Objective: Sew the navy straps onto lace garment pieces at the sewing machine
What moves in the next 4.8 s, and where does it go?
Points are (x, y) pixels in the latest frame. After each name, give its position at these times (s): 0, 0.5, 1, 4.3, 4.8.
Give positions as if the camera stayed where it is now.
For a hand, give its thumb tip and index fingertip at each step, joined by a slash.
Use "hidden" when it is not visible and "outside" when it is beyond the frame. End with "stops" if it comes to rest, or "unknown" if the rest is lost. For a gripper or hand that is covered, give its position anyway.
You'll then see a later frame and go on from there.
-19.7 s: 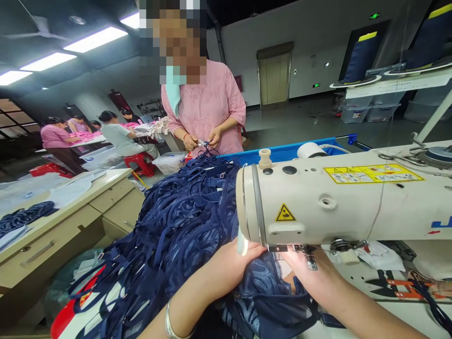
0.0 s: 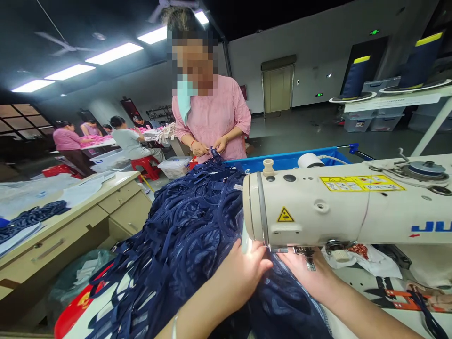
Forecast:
navy lace garment piece: (281, 301) (276, 300) (276, 293) (280, 296) (282, 298)
right hand: (290, 249)/(273, 244) (291, 254)/(278, 248) (290, 259)/(281, 258) unknown

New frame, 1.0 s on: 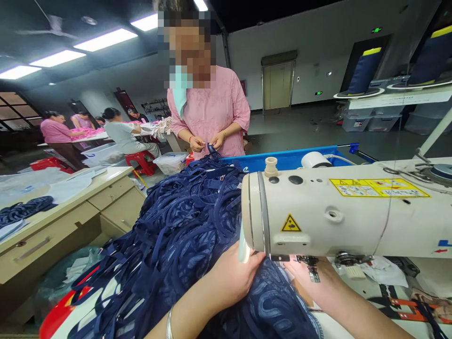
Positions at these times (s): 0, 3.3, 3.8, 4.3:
left hand: (259, 263)/(265, 261) (262, 270)/(266, 263) (262, 270)/(266, 264) (254, 271)/(267, 259)

